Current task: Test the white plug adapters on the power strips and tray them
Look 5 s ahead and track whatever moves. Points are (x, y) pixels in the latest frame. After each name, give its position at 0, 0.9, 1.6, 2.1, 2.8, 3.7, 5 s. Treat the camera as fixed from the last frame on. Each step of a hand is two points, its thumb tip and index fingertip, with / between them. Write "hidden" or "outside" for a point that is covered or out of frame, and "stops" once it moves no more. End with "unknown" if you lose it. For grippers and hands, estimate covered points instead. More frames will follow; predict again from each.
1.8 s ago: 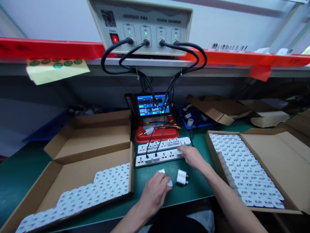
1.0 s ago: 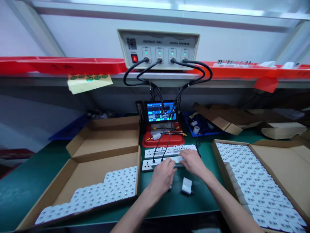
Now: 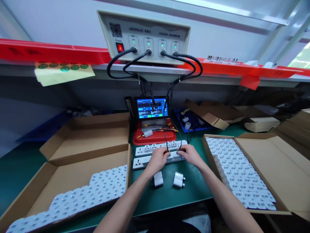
white plug adapter: (145, 164) hidden (145, 153) (103, 170) hidden hidden hidden
white plug adapter: hidden hidden (155, 155) (114, 169) hidden hidden hidden
white plug adapter: (159, 182) (159, 182) (159, 182) (159, 182) (159, 182) (143, 159) (145, 160)
white plug adapter: (179, 177) (179, 177) (179, 177) (179, 177) (173, 171) (154, 157) (154, 159)
thin black test cable: (165, 137) (167, 136) (167, 136) (167, 136) (167, 136) (167, 136) (144, 136)
thin black test cable: (181, 136) (178, 135) (178, 135) (178, 135) (178, 135) (178, 135) (163, 134)
left hand: (169, 153)/(170, 156) (158, 159)/(160, 151) (145, 154)/(148, 149) (112, 170)/(110, 162) (89, 177)/(87, 173) (142, 161)/(147, 156) (144, 155)/(143, 159)
right hand: (178, 152)/(178, 154) (169, 156)/(166, 155) (154, 156)/(150, 152) (162, 167)/(160, 159) (172, 168)/(170, 167) (160, 160)/(155, 155) (158, 156)/(157, 158)

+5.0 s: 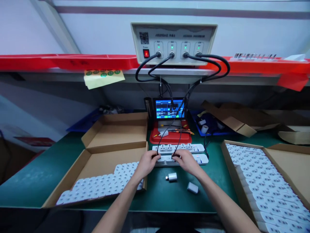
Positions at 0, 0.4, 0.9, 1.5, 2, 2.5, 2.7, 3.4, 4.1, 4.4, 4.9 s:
white plug adapter: hidden hidden hidden hidden hidden (187, 158) (190, 153) (132, 151) hidden hidden hidden
white plug adapter: hidden hidden hidden hidden hidden (195, 156) (194, 158) (139, 151) hidden hidden hidden
white plug adapter: (172, 177) (172, 177) (172, 177) (172, 177) (172, 177) (172, 177) (172, 177) (172, 177) (174, 176) (182, 166) (184, 158)
white plug adapter: (193, 188) (193, 188) (193, 188) (193, 188) (193, 188) (193, 188) (193, 188) (190, 186) (195, 158) (192, 159) (192, 158)
left hand: (160, 155)/(160, 159) (160, 155)/(160, 159) (160, 156)/(160, 161) (160, 156)/(160, 160) (159, 156)/(160, 150) (182, 163)/(187, 159) (186, 156)/(190, 153) (138, 149)/(137, 150) (172, 175)/(174, 174) (180, 170)/(184, 165) (181, 164)/(185, 160)
right hand: (174, 157)/(172, 159) (170, 156)/(169, 158) (170, 156)/(170, 158) (170, 156)/(170, 158) (176, 158)/(175, 154) (195, 158)/(192, 154) (197, 157)/(193, 153) (192, 186)/(188, 185) (197, 160)/(192, 155) (195, 161)/(191, 158) (195, 161)/(192, 159)

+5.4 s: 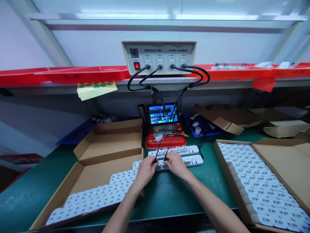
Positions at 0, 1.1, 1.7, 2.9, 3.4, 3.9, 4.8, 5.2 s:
white plug adapter: hidden hidden (158, 164) (147, 167) hidden hidden hidden hidden
white plug adapter: (163, 164) (163, 164) (163, 164) (152, 167) hidden hidden hidden hidden
stack of white plug adapters: hidden hidden hidden hidden hidden hidden (241, 189) (230, 194)
thin black test cable: (160, 142) (179, 142) (179, 145) stops
thin black test cable: (171, 139) (190, 142) stops
left hand: (156, 162)/(157, 161) (180, 159)/(181, 161) (159, 163)/(161, 157) (151, 170)/(150, 159) unknown
right hand: (164, 161)/(165, 162) (189, 157)/(189, 159) (188, 157)/(188, 160) (151, 166)/(148, 160) (184, 179)/(181, 176) (269, 218)/(255, 197) (257, 213)/(253, 199) (247, 189)/(237, 166)

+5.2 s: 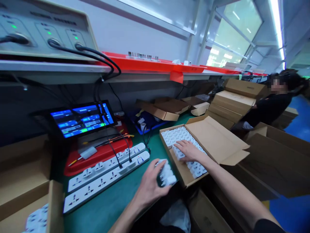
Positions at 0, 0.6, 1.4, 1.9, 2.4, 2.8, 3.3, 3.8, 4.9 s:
stack of white plug adapters: (166, 173) (114, 207) (110, 199) (95, 200) (75, 200) (110, 210) (107, 212) (100, 211) (109, 204)
stack of white plug adapters: (179, 151) (178, 149) (142, 178) (151, 165) (162, 152) (134, 195) (133, 196) (129, 193) (139, 182)
left hand: (167, 184)/(167, 162) (116, 221)/(109, 202) (119, 205)/(104, 186) unknown
right hand: (182, 159)/(174, 145) (180, 155)/(170, 144) (136, 196)/(133, 168) unknown

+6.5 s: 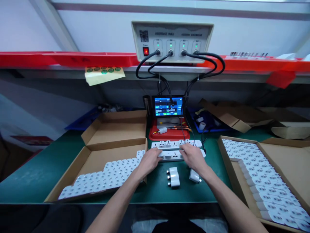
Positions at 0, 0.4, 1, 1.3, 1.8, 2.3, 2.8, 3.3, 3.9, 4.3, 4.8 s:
white plug adapter: (184, 154) (184, 154) (184, 154) (184, 154) (184, 154) (184, 154) (185, 152) (180, 151) (131, 151) hidden hidden
white plug adapter: (191, 154) (191, 154) hidden hidden hidden (191, 153) (193, 150) (186, 152) (135, 153) hidden hidden
white plug adapter: hidden hidden hidden hidden hidden hidden hidden hidden (189, 165) (191, 153) (191, 152)
thin black test cable: (184, 133) (184, 134) (160, 133) (161, 134) (162, 134) (163, 136) stops
thin black test cable: (193, 134) (193, 134) (177, 133) stops
left hand: (160, 157)/(163, 153) (184, 153)/(185, 153) (159, 149)/(158, 154) (159, 150)/(159, 154) (159, 150)/(159, 154) (160, 151)/(160, 155) (181, 158)/(186, 155) (182, 151)/(180, 143) (135, 147)/(131, 154) (160, 166)/(160, 157) (181, 182)/(183, 177)
right hand: (181, 150)/(180, 150) (191, 151)/(191, 153) (170, 152)/(169, 153) (169, 151)/(168, 153) (169, 152)/(169, 153) (189, 155)/(186, 149) (194, 151)/(190, 148) (185, 152)/(184, 149) (192, 165)/(188, 163) (193, 156)/(189, 151) (192, 155)/(188, 151)

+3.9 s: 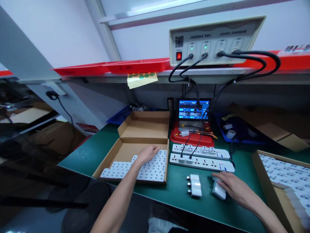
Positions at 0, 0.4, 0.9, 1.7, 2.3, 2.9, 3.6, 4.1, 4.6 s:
white plug adapter: (182, 161) (182, 161) (182, 161) (182, 161) (182, 161) (182, 161) (185, 159) (181, 150) (161, 150)
white plug adapter: (190, 162) (190, 162) (190, 162) (190, 162) (190, 162) (190, 162) (190, 162) (192, 154) (166, 152)
white plug adapter: hidden hidden (208, 195) (206, 162) (210, 165) (210, 165) (210, 165) hidden hidden
white plug adapter: (216, 179) (220, 165) (218, 164) (216, 163) (219, 164) (223, 166) (223, 166) (223, 166) hidden
thin black test cable: (187, 140) (187, 140) (187, 140) (187, 140) (187, 139) (208, 142) (212, 142) stops
thin black test cable: (199, 140) (199, 140) (199, 140) (199, 140) (216, 141) (223, 146) stops
left hand: (159, 146)/(156, 153) (183, 172)/(183, 162) (206, 195)/(208, 190) (204, 166)/(207, 164) (184, 155)/(185, 158) (208, 159)/(210, 162) (188, 162)/(191, 156) (181, 149)/(183, 145) (164, 149)/(162, 146)
right hand: (218, 180)/(213, 175) (221, 169)/(216, 162) (219, 167)/(214, 161) (213, 165)/(211, 161) (207, 156)/(206, 157) (220, 162)/(219, 165) (212, 162)/(210, 164) (193, 157)/(190, 152) (206, 166)/(203, 165)

